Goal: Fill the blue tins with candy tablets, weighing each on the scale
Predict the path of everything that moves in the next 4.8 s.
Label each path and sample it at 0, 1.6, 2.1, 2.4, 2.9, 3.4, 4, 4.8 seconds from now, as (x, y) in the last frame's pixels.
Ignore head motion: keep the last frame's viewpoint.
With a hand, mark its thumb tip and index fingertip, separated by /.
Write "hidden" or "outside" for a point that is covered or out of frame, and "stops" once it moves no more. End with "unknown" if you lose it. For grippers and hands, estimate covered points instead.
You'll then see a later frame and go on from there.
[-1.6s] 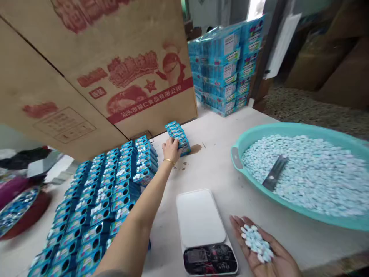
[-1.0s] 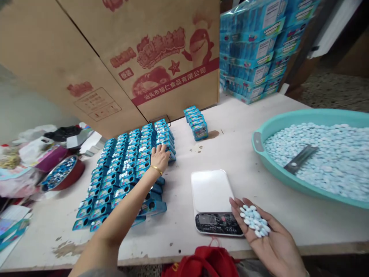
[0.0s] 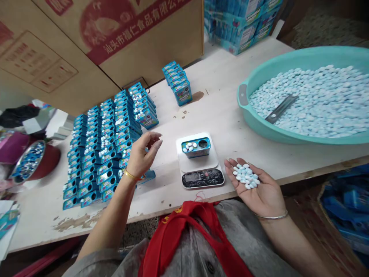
handful of candy tablets: (246, 175) (208, 175) hidden hidden hidden hidden hidden hidden
handful of candy tablets: hidden hidden hidden hidden (217, 162) (209, 160) (210, 159) (240, 166)
left hand: (161, 142)/(161, 137) (182, 138)/(184, 138) (175, 145)/(176, 140) (177, 149)/(179, 139) (198, 152)/(206, 144) (191, 152)/(199, 149) (189, 155)/(198, 150) (194, 156)/(184, 137)
right hand: (247, 168)/(241, 160) (207, 164)/(201, 159) unknown

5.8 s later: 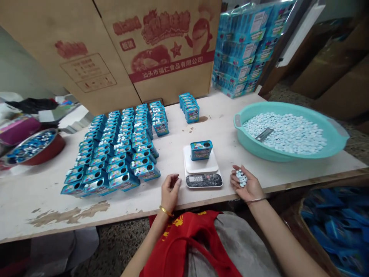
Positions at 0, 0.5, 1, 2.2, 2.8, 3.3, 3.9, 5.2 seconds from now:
blue candy tin: (201, 150) (199, 147) (204, 147) (201, 150) (204, 153) (203, 141) (192, 115) (195, 115)
blue candy tin: (161, 128) (161, 128) (161, 128) (161, 128) (161, 128) (161, 128) (161, 128) (200, 148)
handful of candy tablets: (241, 178) (228, 171) (226, 167) (226, 154) (222, 142) (229, 138) (224, 152) (240, 175)
left hand: (181, 180)/(180, 176) (204, 151)/(198, 134) (205, 151)/(208, 143) (201, 155)/(202, 146) (207, 158)/(204, 149) (206, 144)/(200, 136) (193, 118)/(187, 111) (197, 153)/(201, 141)
right hand: (239, 167)/(236, 167) (224, 161)/(220, 160) (222, 157)/(217, 157) (224, 142)/(219, 145) (222, 129)/(216, 132) (226, 128)/(221, 129) (221, 144)/(218, 143) (236, 165)/(231, 163)

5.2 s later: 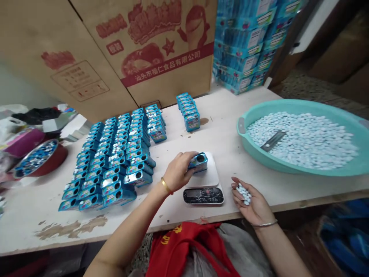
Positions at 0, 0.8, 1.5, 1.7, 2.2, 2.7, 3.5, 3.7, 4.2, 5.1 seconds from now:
handful of candy tablets: (244, 194) (241, 191) (232, 188) (224, 184) (211, 175) (210, 173) (231, 185) (231, 192) (238, 198) (223, 178)
left hand: (193, 169)/(197, 156) (178, 164)/(177, 158) (194, 175)/(191, 157) (197, 172)/(190, 148) (195, 166)/(207, 162) (190, 167)/(199, 159) (195, 176)/(194, 165) (231, 207)/(233, 200) (241, 213)/(238, 212) (211, 166)/(212, 164)
right hand: (239, 182)/(234, 178) (238, 179)/(231, 178) (227, 176)/(221, 176) (220, 171)/(214, 173) (209, 163)/(208, 165) (208, 161)/(207, 164) (233, 177)/(228, 172) (233, 186)/(226, 179) (238, 193)/(232, 185) (228, 172)/(223, 165)

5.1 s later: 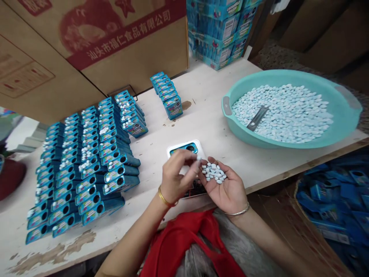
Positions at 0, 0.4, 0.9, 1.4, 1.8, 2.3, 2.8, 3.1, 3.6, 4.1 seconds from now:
blue candy tin: (184, 151) (184, 151) (184, 151) (184, 151) (184, 151) (184, 151) (184, 151) (186, 156) (174, 112) (175, 113)
handful of candy tablets: (214, 172) (217, 175) (239, 199) (223, 186) (224, 184) (241, 203) (233, 200) (227, 190) (233, 180) (224, 183)
left hand: (200, 165)/(201, 162) (199, 168)/(205, 160) (233, 198)/(232, 195) (209, 173)/(207, 172) (206, 172)/(210, 165) (236, 200)/(234, 198) (222, 190)/(224, 186) (192, 163)/(189, 146) (176, 116)/(174, 106) (136, 129)/(135, 127)
right hand: (218, 164)/(213, 159) (221, 167)/(214, 161) (235, 188)/(226, 177) (225, 178)/(218, 168) (227, 176)/(218, 166) (234, 189)/(224, 180) (229, 187)/(224, 179) (226, 180)/(221, 174) (232, 171)/(227, 164) (223, 176)/(218, 169)

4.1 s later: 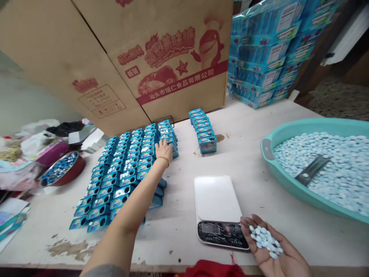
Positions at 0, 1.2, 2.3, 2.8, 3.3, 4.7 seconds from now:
blue candy tin: (171, 151) (222, 191) (222, 191) (233, 201) (223, 192) (223, 184)
handful of candy tablets: (266, 240) (280, 254) (241, 228) (241, 221) (240, 220) (270, 249)
left hand: (173, 151)/(172, 149) (191, 159)/(189, 155) (224, 211)/(212, 174) (227, 211)/(234, 193) (221, 204)/(232, 201) (264, 265)/(268, 256)
right hand: (265, 230)/(258, 217) (275, 236)/(265, 227) (238, 213)/(230, 209) (236, 205)/(233, 203) (235, 204)/(232, 202) (268, 237)/(259, 224)

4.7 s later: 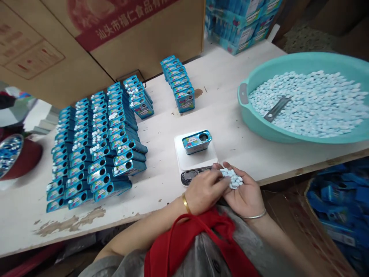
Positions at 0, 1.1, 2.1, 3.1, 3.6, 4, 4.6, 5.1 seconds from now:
blue candy tin: (197, 142) (197, 142) (197, 142) (197, 142) (197, 142) (197, 142) (188, 112) (184, 106)
handful of candy tablets: (232, 178) (227, 161) (228, 158) (244, 170) (244, 197) (243, 198) (240, 180) (234, 176)
left hand: (228, 189)/(231, 183) (212, 154)/(216, 151) (210, 141)/(213, 138) (170, 190)/(169, 192) (171, 191)/(170, 191) (175, 190)/(171, 185) (190, 121)/(188, 108) (164, 104)/(157, 92)
right hand: (231, 171)/(226, 163) (230, 153)/(227, 146) (232, 149)/(228, 142) (246, 163)/(239, 156) (245, 189)/(238, 181) (244, 189)/(238, 181) (236, 171)/(231, 165) (230, 168)/(226, 162)

